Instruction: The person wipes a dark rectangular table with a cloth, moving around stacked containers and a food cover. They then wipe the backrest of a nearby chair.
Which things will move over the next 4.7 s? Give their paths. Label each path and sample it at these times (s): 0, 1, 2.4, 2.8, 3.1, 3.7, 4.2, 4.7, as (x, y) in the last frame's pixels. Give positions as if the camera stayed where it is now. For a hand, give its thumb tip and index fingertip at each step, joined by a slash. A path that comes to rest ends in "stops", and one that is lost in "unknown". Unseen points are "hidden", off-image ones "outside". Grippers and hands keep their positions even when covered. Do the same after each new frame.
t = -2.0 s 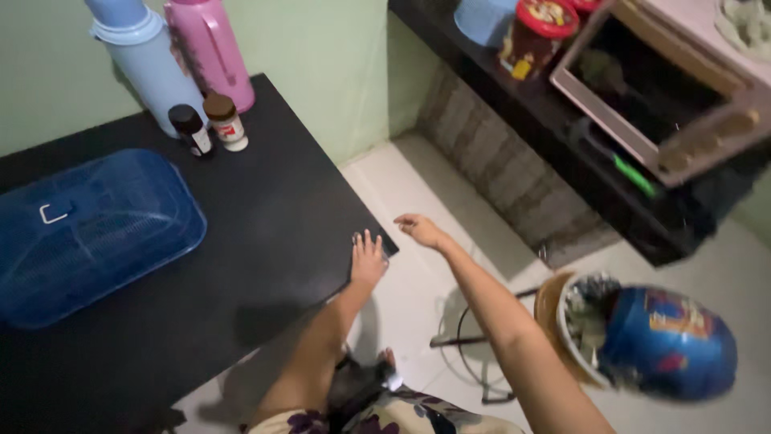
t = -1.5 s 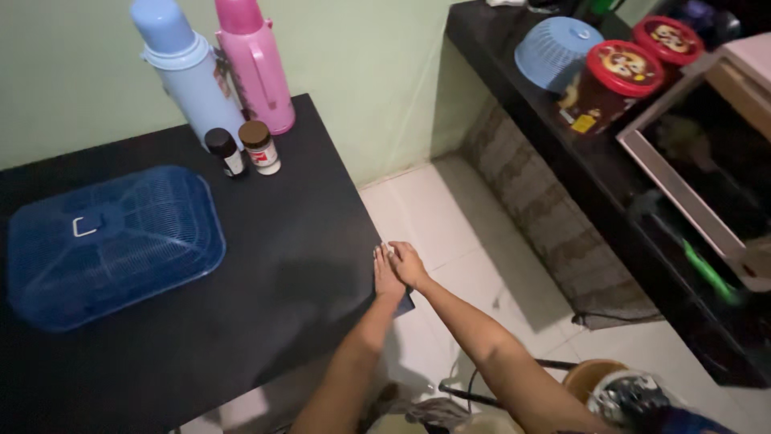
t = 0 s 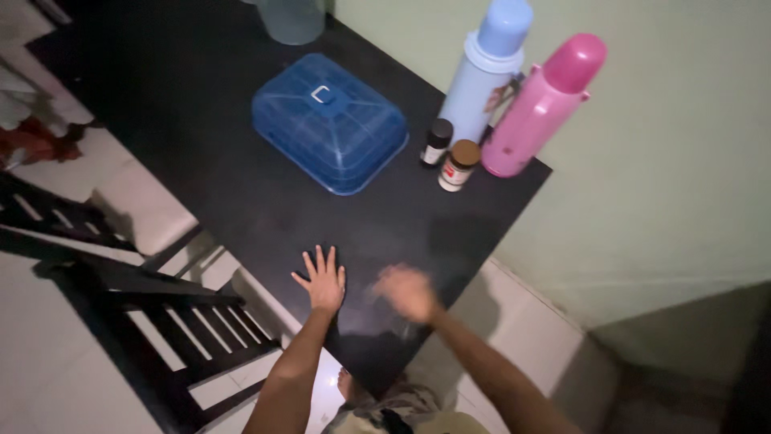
small grey cloth: (395, 301) (372, 299) (357, 235) (358, 289) (388, 187) (387, 229) (387, 264) (387, 256)
left hand: (342, 268)/(331, 248) (344, 280)/(332, 260) (283, 331)/(292, 335) (297, 309)/(275, 307) (329, 295)/(307, 286) (339, 298)/(317, 288) (337, 299)/(316, 289) (318, 290)/(304, 286)
right hand: (396, 294)/(388, 280) (375, 294)/(360, 283) (354, 214)/(347, 217) (360, 281)/(341, 286) (378, 177)/(371, 178) (391, 229)/(376, 231) (397, 254)/(383, 255) (399, 263)/(385, 257)

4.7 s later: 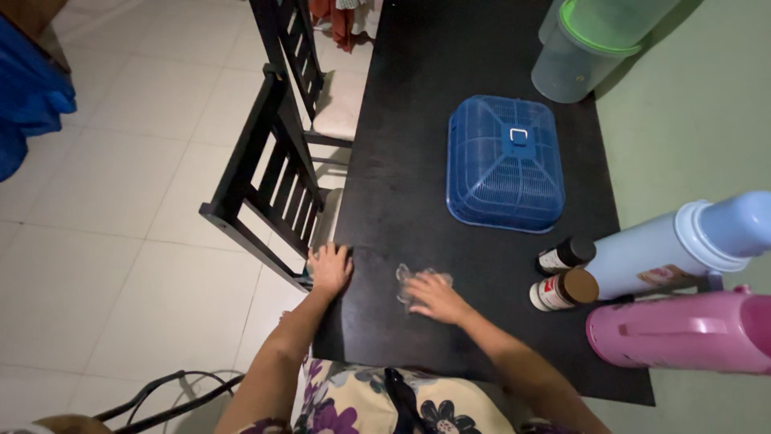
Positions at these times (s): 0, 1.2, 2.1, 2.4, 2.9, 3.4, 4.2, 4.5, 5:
small grey cloth: (418, 286) (392, 146) (379, 202) (379, 252) (415, 294) (420, 300) (420, 285) (475, 261) (471, 273)
left hand: (352, 260)/(347, 248) (336, 248)/(329, 244) (335, 246)/(326, 243) (342, 246)/(330, 239) (382, 277)/(375, 252) stops
right hand: (422, 300)/(416, 285) (382, 148)/(378, 136) (386, 207)/(377, 200) (383, 266)/(365, 256) (427, 301)/(412, 292) (438, 301)/(420, 292) (425, 307)/(420, 290) (461, 263)/(462, 248) (466, 280)/(460, 267)

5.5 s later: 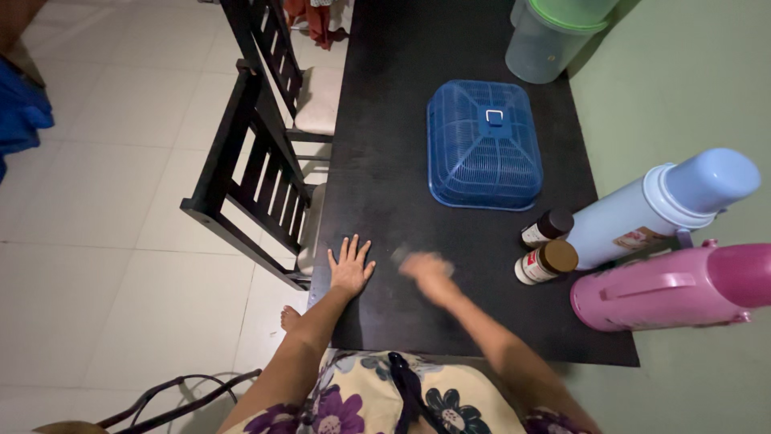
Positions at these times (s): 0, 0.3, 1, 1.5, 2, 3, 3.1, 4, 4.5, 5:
small grey cloth: (416, 262) (470, 240) (412, 258) (407, 245) (365, 254) (338, 260) (341, 243) (358, 228) (364, 264) (451, 298)
left hand: (374, 265)/(368, 242) (372, 262)/(366, 239) (376, 256)/(370, 234) (378, 256)/(373, 231) (318, 278)/(303, 277) (310, 262)/(301, 256) (309, 264)/(300, 257) (314, 261)/(301, 255) (315, 269)/(296, 263) (404, 284)/(395, 257)
right hand: (424, 276)/(407, 266) (461, 243)/(452, 233) (429, 262)/(412, 258) (421, 256)/(406, 249) (368, 262)/(352, 262) (342, 266)/(325, 261) (346, 250)/(332, 244) (362, 235)/(349, 229) (370, 275)/(358, 268) (455, 305)/(444, 298)

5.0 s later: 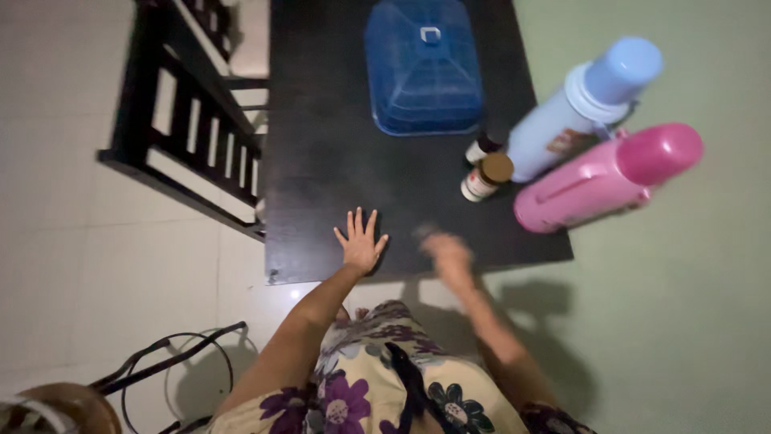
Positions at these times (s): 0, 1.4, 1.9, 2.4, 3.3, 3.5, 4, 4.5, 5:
small grey cloth: (436, 242) (493, 245) (514, 248) (437, 191) (340, 230) (389, 166) (357, 200) (366, 228) (365, 250)
left hand: (387, 238)/(373, 212) (407, 245)/(396, 218) (406, 239)/(396, 215) (320, 223)/(301, 207) (305, 219)/(282, 212) (307, 221)/(283, 214) (301, 220)/(276, 214) (290, 222)/(264, 219) (316, 242)/(288, 238)
right hand: (440, 249)/(429, 244) (477, 252)/(479, 237) (498, 248)/(501, 235) (433, 199)/(430, 187) (341, 232)/(331, 229) (386, 167)/(382, 155) (358, 205)/(350, 201) (378, 236)/(364, 234) (376, 258)/(358, 260)

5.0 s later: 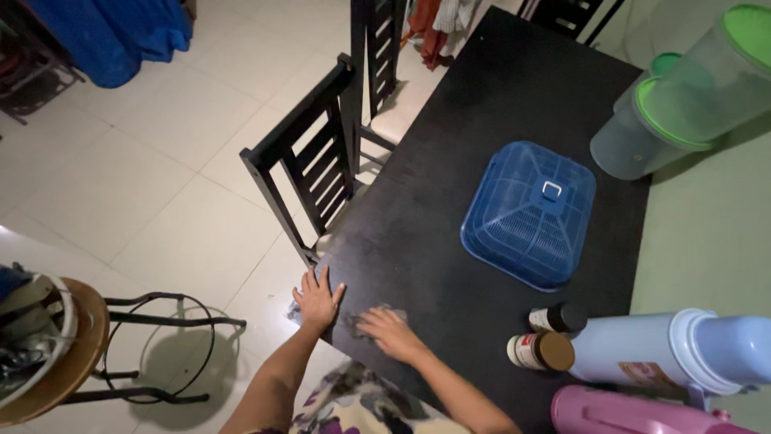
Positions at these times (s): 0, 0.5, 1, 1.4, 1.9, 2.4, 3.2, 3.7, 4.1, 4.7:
small grey cloth: (377, 321) (367, 283) (419, 219) (332, 151) (315, 92) (353, 58) (341, 116) (330, 66) (364, 102) (342, 137)
left hand: (343, 285)/(324, 265) (342, 246)/(330, 234) (282, 139)/(269, 127) (283, 100)/(304, 107) (294, 117)/(307, 123) (299, 110)/(310, 142) (329, 69)/(333, 67) (333, 63)/(347, 70) (345, 65)/(349, 60) (354, 69)/(358, 69)
right hand: (382, 333)/(366, 325) (361, 294)/(349, 282) (416, 223)/(418, 214) (334, 167)/(333, 148) (313, 99)/(301, 92) (360, 60)/(352, 50) (332, 125)/(341, 118) (335, 83)/(332, 63) (354, 108)/(364, 103) (332, 147)/(348, 141)

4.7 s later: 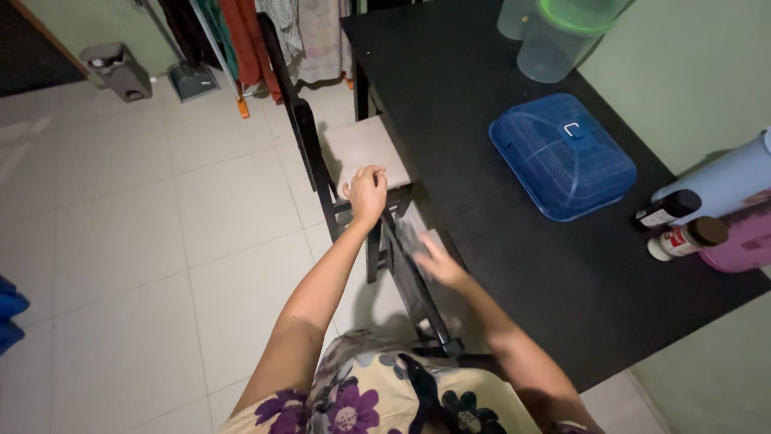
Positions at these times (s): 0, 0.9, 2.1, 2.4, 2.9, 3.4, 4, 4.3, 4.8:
small grey cloth: (411, 239) (390, 222) (402, 249) (397, 239) (404, 254) (410, 260) (406, 246) (423, 281) (428, 282)
left hand: (382, 174)/(382, 171) (381, 180)/(379, 173) (414, 197)/(415, 189) stops
right hand: (417, 256)/(415, 237) (387, 236)/(389, 219) (399, 268)/(411, 259) (390, 253)/(405, 243) (392, 260)/(411, 253) (398, 268)/(416, 265) (395, 258)/(411, 251) (413, 288)/(429, 287) (419, 291)/(435, 292)

